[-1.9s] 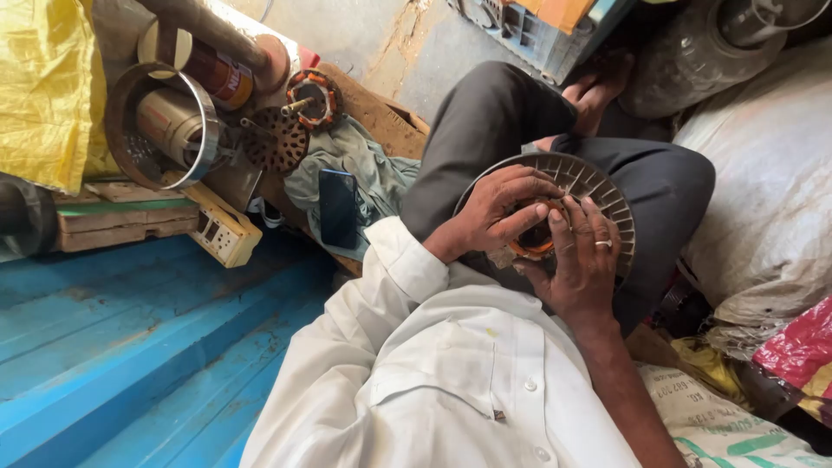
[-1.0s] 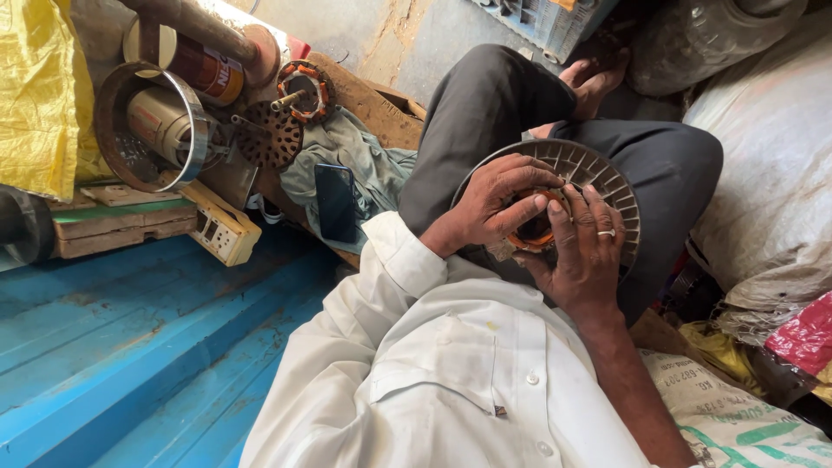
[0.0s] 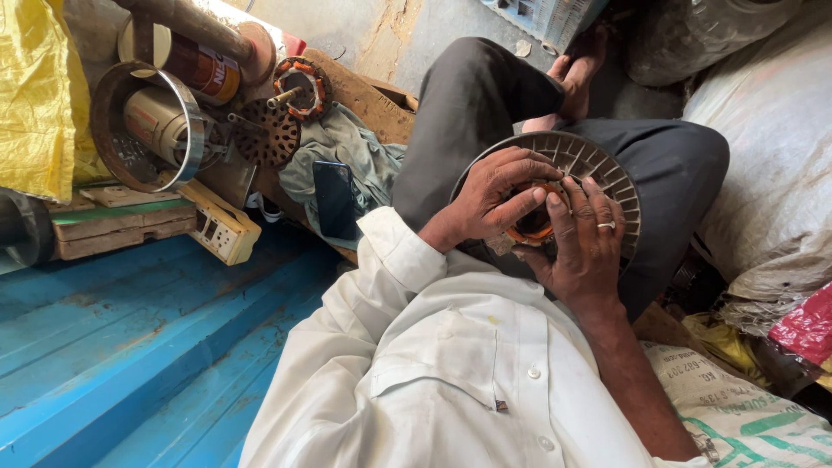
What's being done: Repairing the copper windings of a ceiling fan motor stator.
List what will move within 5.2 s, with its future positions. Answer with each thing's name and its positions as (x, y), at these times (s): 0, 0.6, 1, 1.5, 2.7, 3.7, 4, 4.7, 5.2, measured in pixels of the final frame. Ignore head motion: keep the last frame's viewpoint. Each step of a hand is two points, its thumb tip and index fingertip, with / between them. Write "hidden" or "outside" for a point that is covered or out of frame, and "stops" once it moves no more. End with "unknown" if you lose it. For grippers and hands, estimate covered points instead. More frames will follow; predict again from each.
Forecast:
left hand: (543, 194)/(555, 174) (544, 193)/(556, 172) (533, 182)/(547, 161) (515, 209)/(509, 178) (541, 192)/(547, 180) (506, 241)/(510, 218) (503, 240)/(514, 219) (511, 203)/(508, 167) (518, 209)/(514, 163)
right hand: (513, 253)/(551, 196) (514, 251)/(553, 194) (513, 245)/(553, 186) (549, 220)/(567, 174) (549, 211)/(555, 185) (521, 239)/(532, 221) (518, 236)/(531, 220) (546, 192)/(542, 159) (535, 205)/(555, 162)

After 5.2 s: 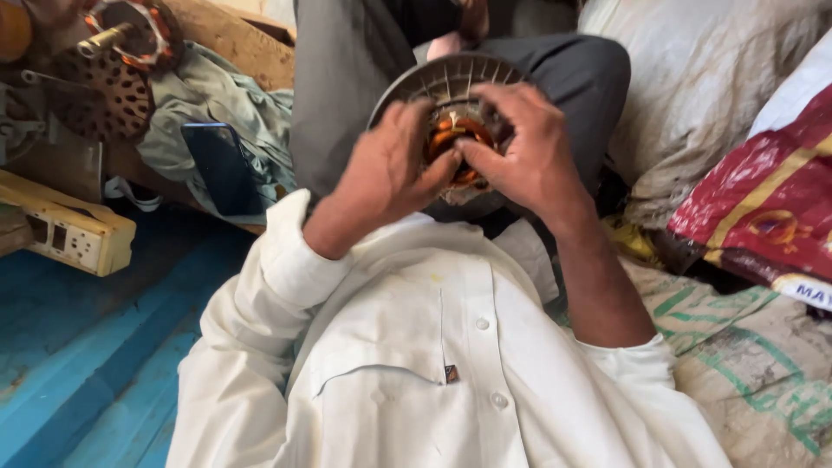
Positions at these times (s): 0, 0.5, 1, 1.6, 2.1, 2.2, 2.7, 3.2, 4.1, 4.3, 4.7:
left hand: (446, 154)/(433, 100) (459, 131)/(479, 106) (459, 150)/(430, 87) (445, 152)/(432, 95) (440, 142)/(426, 98) (446, 148)/(426, 108) (440, 187)/(438, 173) (448, 193)/(454, 145) (441, 183)/(440, 160) (445, 194)/(443, 165) (444, 193)/(441, 168)
right hand: (463, 146)/(477, 93) (445, 176)/(467, 168) (473, 141)/(484, 100) (467, 138)/(460, 90) (454, 125)/(456, 107) (460, 136)/(463, 102) (477, 167)/(474, 151) (453, 189)/(459, 154) (442, 176)/(454, 162) stops

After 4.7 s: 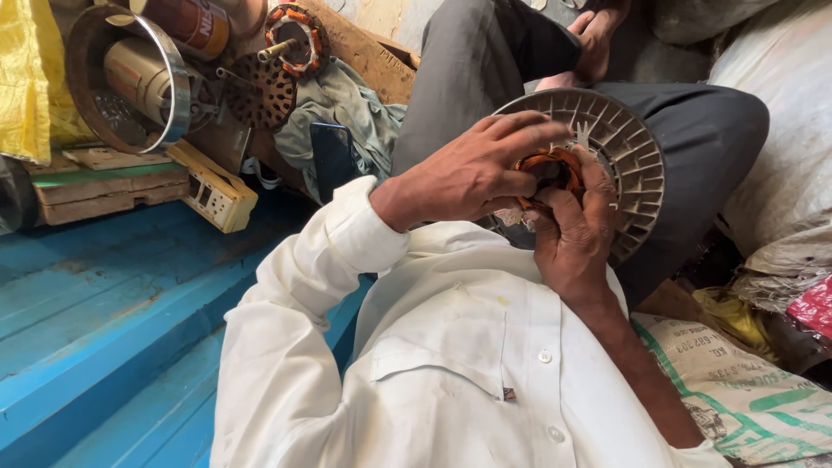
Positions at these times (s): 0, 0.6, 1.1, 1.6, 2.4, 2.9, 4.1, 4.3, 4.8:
left hand: (522, 221)/(524, 198) (505, 223)/(540, 177) (532, 183)/(541, 142) (526, 172)/(543, 142) stops
right hand: (526, 206)/(536, 192) (526, 207)/(536, 194) (529, 210)/(539, 193) (514, 215)/(535, 191) (514, 219)/(545, 184) (514, 216)/(544, 181) (514, 214)/(543, 179) stops

